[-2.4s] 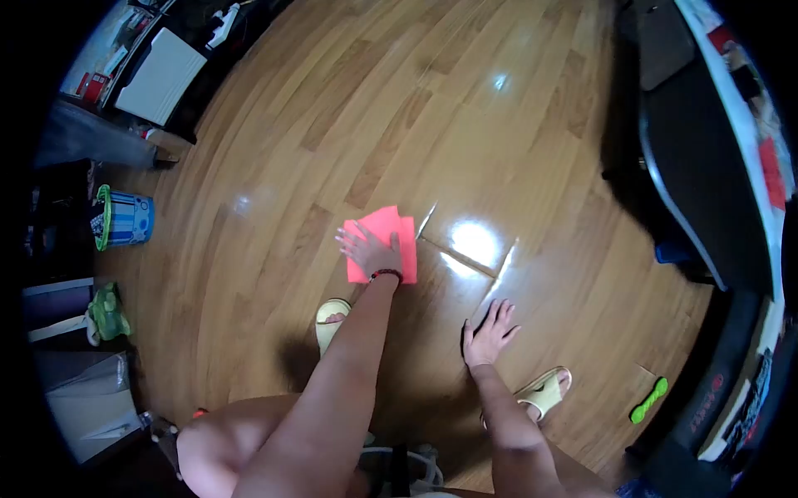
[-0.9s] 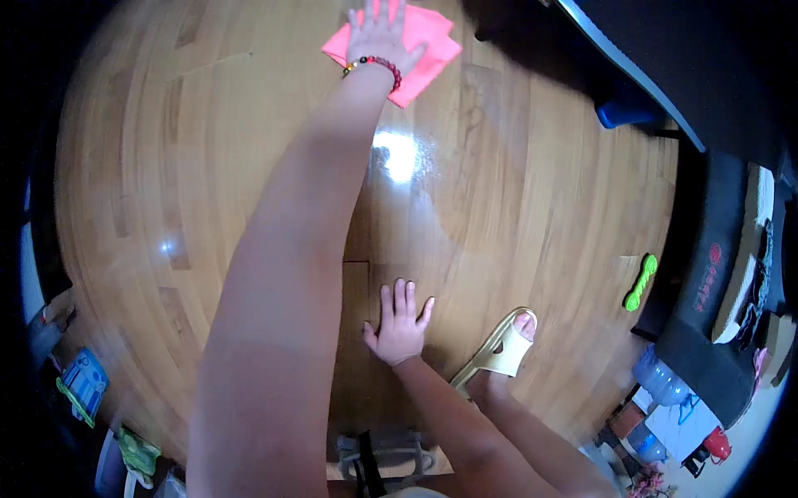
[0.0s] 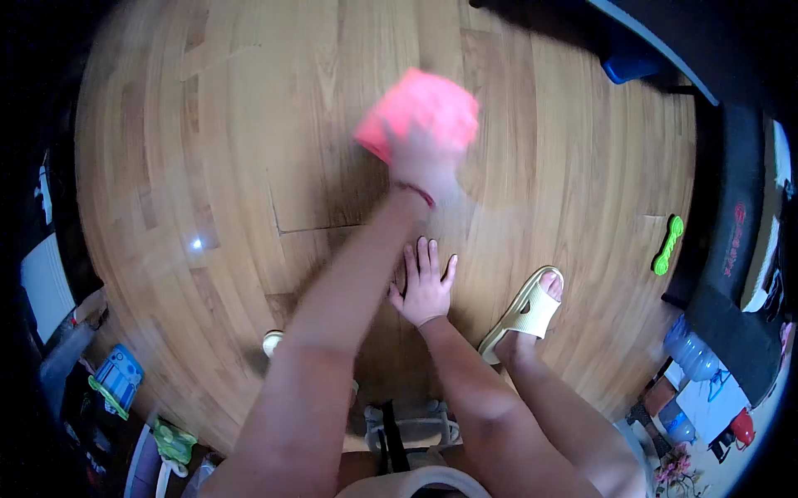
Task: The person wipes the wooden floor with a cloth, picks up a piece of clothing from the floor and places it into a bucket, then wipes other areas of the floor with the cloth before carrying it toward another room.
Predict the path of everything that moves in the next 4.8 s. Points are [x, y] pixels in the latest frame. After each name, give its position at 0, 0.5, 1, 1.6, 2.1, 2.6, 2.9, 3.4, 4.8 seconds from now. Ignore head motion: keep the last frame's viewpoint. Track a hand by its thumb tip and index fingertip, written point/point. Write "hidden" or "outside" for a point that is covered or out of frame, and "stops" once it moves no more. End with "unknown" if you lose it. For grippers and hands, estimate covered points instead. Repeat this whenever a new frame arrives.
pink cleaning cloth: [419, 118] [305, 138] [376, 226] [347, 145] [316, 226] [302, 235] [282, 107] [357, 217] [355, 235]
left hand: [456, 150]/[456, 127] [354, 149]/[346, 123] [355, 300]/[349, 270] [350, 306]/[349, 278] [350, 306]/[350, 279] [352, 309]/[352, 280] [347, 307]/[345, 279] [349, 308]/[345, 278] [348, 308]/[339, 276]
right hand: [395, 291]/[410, 252] [392, 285]/[410, 245] [394, 285]/[414, 247] [290, 178]/[293, 127] [310, 258]/[284, 247] [292, 262]/[269, 243] [246, 151]/[236, 127] [354, 254]/[331, 238] [341, 258]/[323, 232]

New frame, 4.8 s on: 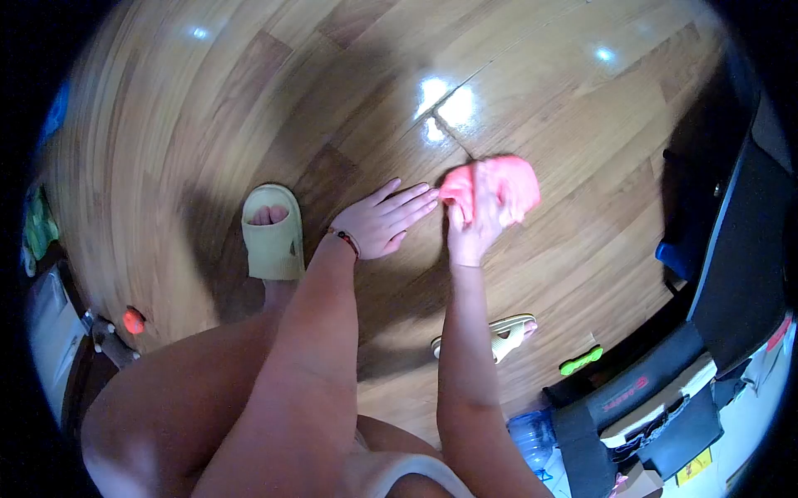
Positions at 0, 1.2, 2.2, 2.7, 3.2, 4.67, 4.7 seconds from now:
pink cleaning cloth: [490, 190] [582, 175] [480, 226] [458, 228] [453, 237] [446, 249] [450, 242]
right hand: [455, 193]/[479, 164] [554, 160]/[580, 153] [444, 237]/[458, 214] [424, 242]/[440, 218] [420, 246]/[448, 228] [418, 257]/[442, 236] [420, 250]/[448, 228]

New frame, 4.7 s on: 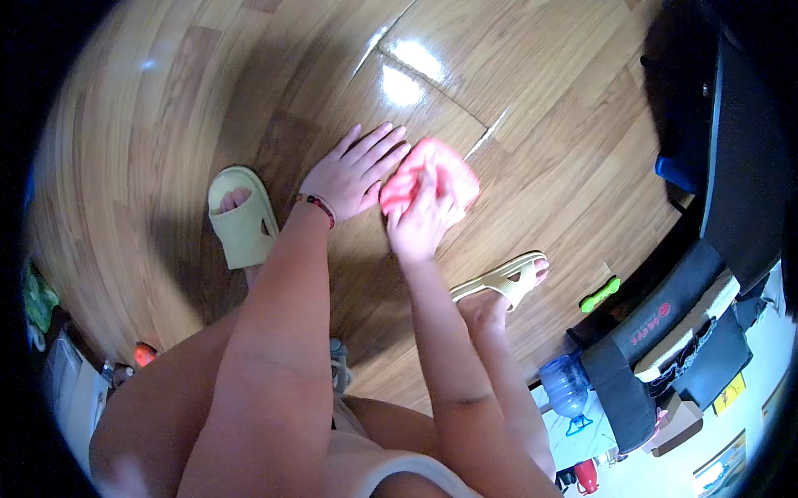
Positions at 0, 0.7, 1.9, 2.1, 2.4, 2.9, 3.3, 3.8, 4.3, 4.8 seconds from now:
pink cleaning cloth: [430, 182] [473, 158] [477, 201] [475, 203] [499, 217] [669, 377] [647, 371] [653, 352] [629, 371] [566, 311]
left hand: [378, 184]/[403, 143] [376, 195]/[386, 136] [365, 177]/[395, 131] [367, 176]/[401, 134] [399, 206]/[411, 170] [488, 357]/[492, 335] [537, 461]/[552, 448] [581, 390]/[592, 364] [568, 346]/[571, 326] [525, 277]/[537, 259]
right hand: [399, 198]/[424, 166] [446, 160]/[466, 134] [433, 214]/[473, 179] [434, 217]/[472, 180] [482, 231]/[485, 210] [658, 379]/[657, 375] [652, 376]/[662, 363] [666, 356]/[664, 345] [641, 372]/[645, 360] [550, 312]/[573, 310]

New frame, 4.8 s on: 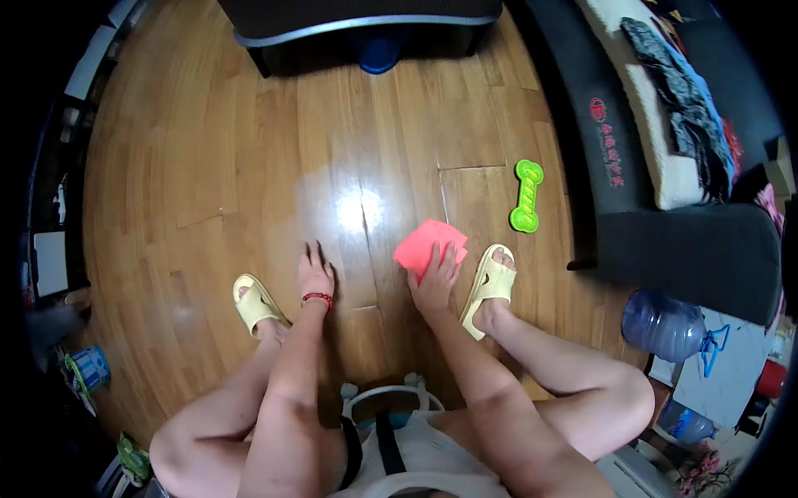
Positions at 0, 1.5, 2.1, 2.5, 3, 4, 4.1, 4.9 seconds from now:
pink cleaning cloth: [430, 250] [378, 88] [383, 165] [423, 230] [409, 66] [346, 120] [343, 83] [360, 220]
left hand: [326, 262]/[313, 241] [301, 244]/[277, 230] [300, 243]/[277, 228] [300, 246]/[276, 229] [299, 244]/[276, 230] [302, 250]/[276, 232] stops
right hand: [407, 268]/[438, 241] [357, 81]/[383, 65] [371, 183]/[369, 158] [405, 228]/[433, 210] [388, 64]/[403, 55] [333, 130]/[334, 102] [330, 93]/[335, 80] [349, 228]/[357, 201]

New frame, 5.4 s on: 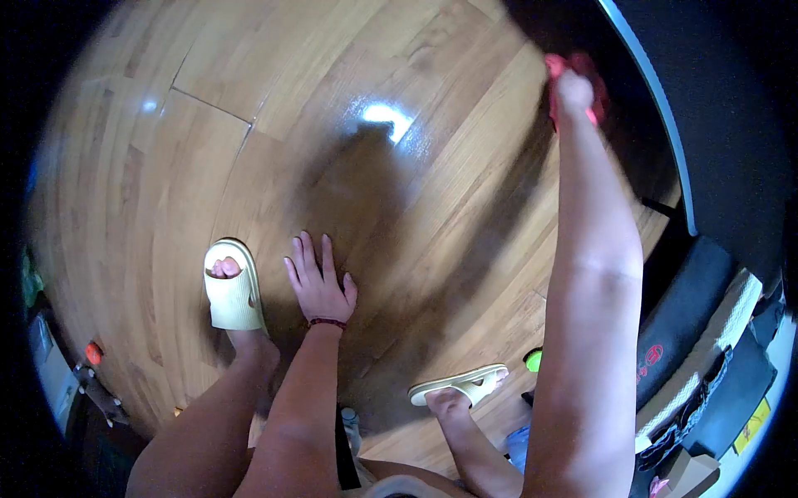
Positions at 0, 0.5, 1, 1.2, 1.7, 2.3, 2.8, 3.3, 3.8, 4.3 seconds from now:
pink cleaning cloth: [575, 90] [541, 72] [432, 122] [515, 59] [467, 178] [401, 340] [402, 338] [402, 340] [344, 227] [320, 283]
left hand: [345, 275]/[323, 237] [346, 275]/[324, 236] [345, 273]/[322, 236] [346, 274]/[324, 236] [346, 274]/[326, 237] [347, 272]/[329, 245] [350, 272]/[328, 246] [236, 284]/[212, 270] [245, 281]/[213, 265] [246, 281]/[212, 265]
right hand: [559, 66]/[561, 76] [525, 78]/[515, 70] [430, 107]/[414, 110] [482, 48]/[482, 46] [444, 193]/[455, 157] [379, 345]/[396, 319] [376, 346]/[395, 322] [379, 348]/[394, 322] [300, 215]/[332, 204] [289, 290]/[299, 261]

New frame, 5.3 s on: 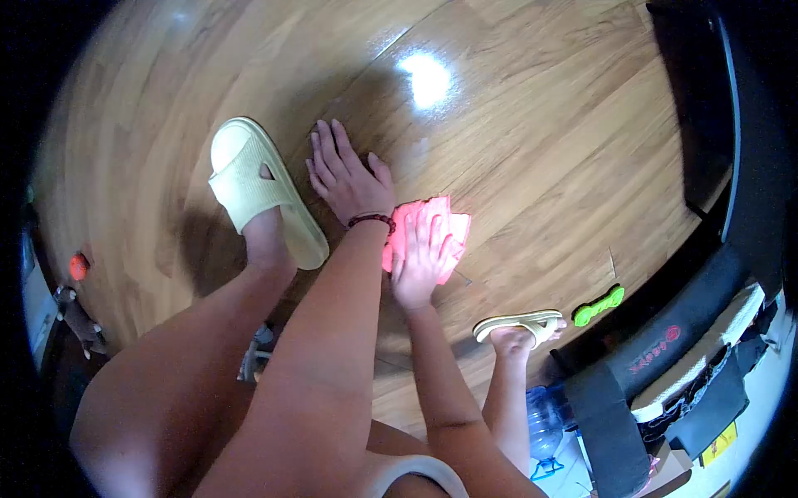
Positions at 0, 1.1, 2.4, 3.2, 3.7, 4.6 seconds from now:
pink cleaning cloth: [425, 239] [398, 65] [373, 64] [362, 124] [562, 250] [563, 255]
left hand: [371, 155]/[334, 121] [371, 155]/[338, 126] [421, 78]/[382, 27] [412, 127]/[357, 87] [552, 283]/[567, 271] [546, 198]/[569, 168]
right hand: [400, 241]/[414, 207] [444, 262]/[486, 258] [441, 265]/[479, 256] [439, 262]/[483, 256] [424, 262]/[459, 249] [491, 271]/[529, 253]

